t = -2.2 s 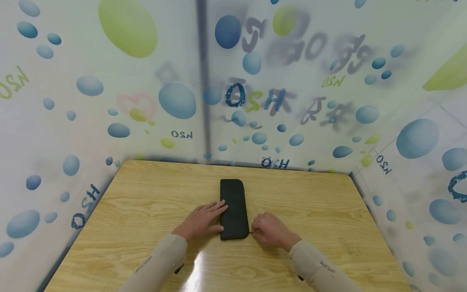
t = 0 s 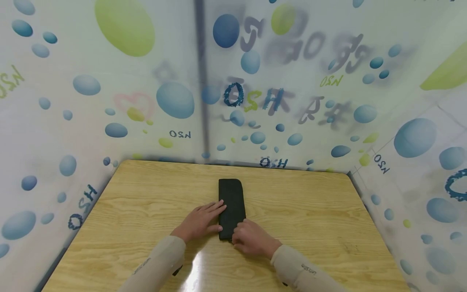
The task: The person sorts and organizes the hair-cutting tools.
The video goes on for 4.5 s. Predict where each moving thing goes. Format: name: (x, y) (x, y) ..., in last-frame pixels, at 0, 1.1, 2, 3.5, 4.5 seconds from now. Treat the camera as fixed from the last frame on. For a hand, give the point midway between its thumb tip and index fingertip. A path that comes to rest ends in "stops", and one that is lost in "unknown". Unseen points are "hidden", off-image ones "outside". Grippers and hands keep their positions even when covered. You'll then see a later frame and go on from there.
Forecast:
right hand: (230, 247) (223, 247) (252, 224) (281, 209) (283, 210)

